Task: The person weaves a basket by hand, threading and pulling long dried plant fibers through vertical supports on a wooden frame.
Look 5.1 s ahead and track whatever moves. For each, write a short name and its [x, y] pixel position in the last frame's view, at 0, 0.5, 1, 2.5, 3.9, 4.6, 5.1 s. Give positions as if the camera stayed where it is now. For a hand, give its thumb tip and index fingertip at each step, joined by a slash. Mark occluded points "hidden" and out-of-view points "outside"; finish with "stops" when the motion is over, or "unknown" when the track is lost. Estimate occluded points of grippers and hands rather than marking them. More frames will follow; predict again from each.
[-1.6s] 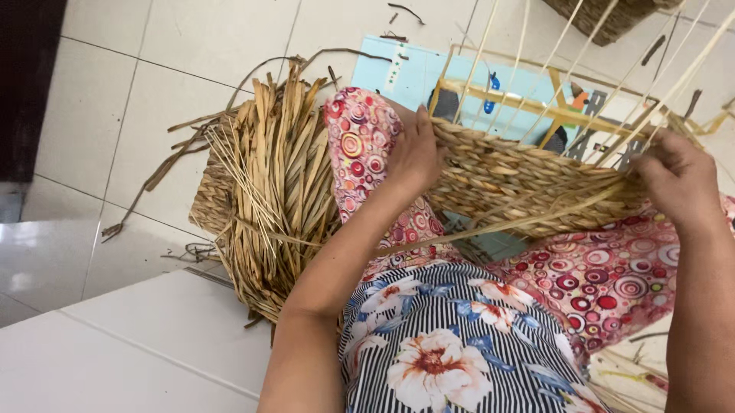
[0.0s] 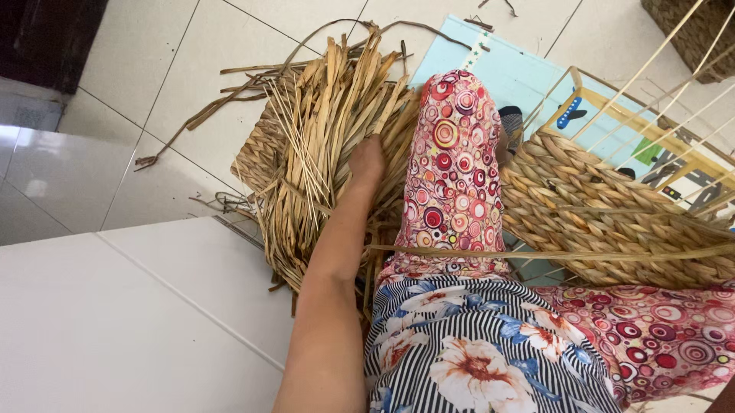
partly woven basket on wooden frame: hidden hidden [656, 221] outside stops
wide dried fiber strand: hidden [457, 75] [662, 197] [529, 182] [558, 188] [518, 221] [486, 219]
thin dried fiber strand: hidden hidden [583, 250] hidden hidden [521, 162] [514, 181]
left hand: [375, 148]/[377, 146] [430, 130]/[427, 113] [547, 165]/[562, 161] [677, 223]/[692, 216] [734, 217]/outside [725, 251]/[704, 240] [639, 238]/[651, 206]

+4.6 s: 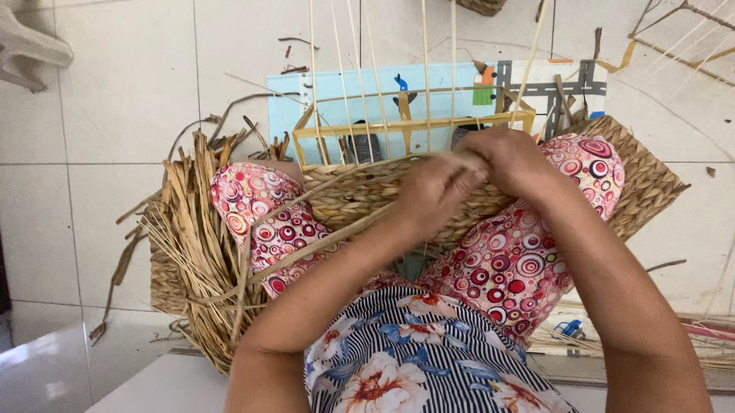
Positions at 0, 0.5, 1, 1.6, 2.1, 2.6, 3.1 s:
wide dried fiber strand: [345, 233] [319, 246] [312, 204] [338, 186] [316, 124] [308, 167] [311, 176]
thin dried fiber strand: [327, 184] [324, 204] hidden hidden [294, 223] [291, 230] [299, 216]
left hand: [478, 179]/[476, 172] [440, 193]/[428, 167] [414, 159]/[416, 147] [422, 188]/[432, 177] [412, 150]/[437, 167] [411, 166]/[420, 155] [413, 169]/[414, 161]
right hand: [469, 166]/[462, 156] [469, 142]/[463, 133] [473, 142]/[484, 135] [460, 159]/[464, 145] [463, 154]/[461, 140] [457, 152]/[453, 145] [455, 141]/[453, 134]

